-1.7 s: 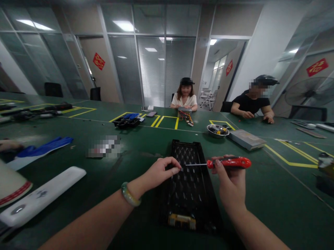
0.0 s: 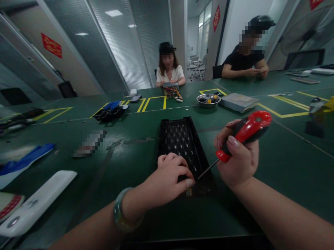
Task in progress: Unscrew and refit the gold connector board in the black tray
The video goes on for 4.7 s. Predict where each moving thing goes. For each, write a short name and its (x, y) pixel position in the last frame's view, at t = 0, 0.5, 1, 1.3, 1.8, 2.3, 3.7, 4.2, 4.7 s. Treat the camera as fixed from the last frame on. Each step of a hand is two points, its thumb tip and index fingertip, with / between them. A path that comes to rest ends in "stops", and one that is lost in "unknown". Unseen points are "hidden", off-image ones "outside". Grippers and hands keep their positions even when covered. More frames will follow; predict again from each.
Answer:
red and black screwdriver: (237, 141) (224, 149) (224, 148) (226, 149) (201, 154) (198, 152) (200, 150) (202, 155) (204, 156)
left hand: (193, 183)/(193, 183) (193, 182)/(193, 182) (192, 189)/(193, 184) (192, 190)/(192, 186) (194, 195)/(191, 185) (193, 188)/(194, 181) (193, 191)/(193, 185) stops
right hand: (227, 137)/(230, 128) (213, 150)/(215, 136) (213, 149)/(214, 135) (215, 150)/(217, 137) (196, 164)/(193, 141) (203, 150)/(198, 122) (201, 148)/(205, 122) (204, 154)/(197, 134) (206, 157)/(200, 133)

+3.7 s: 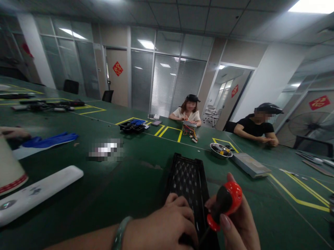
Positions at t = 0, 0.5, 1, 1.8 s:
red and black screwdriver: (221, 210) (223, 216) (225, 218) (200, 195)
left hand: outside outside outside/(197, 249) (196, 219)/(194, 224)
right hand: (224, 209)/(228, 181) (228, 217)/(219, 191) (227, 221)/(221, 190) (202, 200)/(193, 187)

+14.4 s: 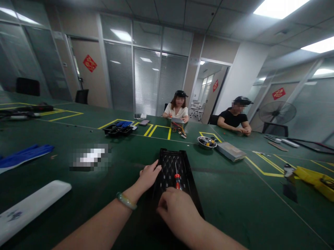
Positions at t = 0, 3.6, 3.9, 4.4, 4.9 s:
gold connector board: hidden (171, 192) (180, 184) (181, 180) (177, 183)
left hand: (159, 165)/(158, 160) (173, 196)/(167, 189) (176, 184)/(172, 182) (176, 185)/(177, 176) (177, 186)/(178, 179)
right hand: (161, 208)/(161, 209) (189, 180)/(188, 173) (181, 189)/(178, 178) (187, 185)/(185, 177) (187, 185)/(182, 182)

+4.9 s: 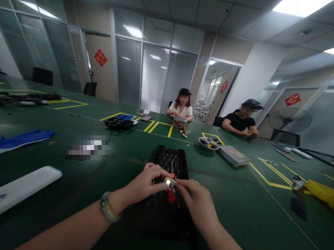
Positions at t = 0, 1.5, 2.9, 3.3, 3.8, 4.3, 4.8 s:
red and black screwdriver: (172, 190) (172, 190) (172, 190) (172, 190) (172, 190) (172, 190) (170, 183)
gold connector board: (170, 183) (169, 191) (151, 225) (150, 226) (150, 226) (153, 226) (156, 228)
left hand: (169, 187)/(172, 179) (152, 171)/(154, 163) (152, 168)/(155, 170) stops
right hand: (180, 187)/(175, 183) (181, 192)/(176, 195) (163, 224)/(158, 226) (163, 223)/(158, 225) (160, 223)/(150, 225) (163, 213)/(155, 211) (178, 192)/(163, 189)

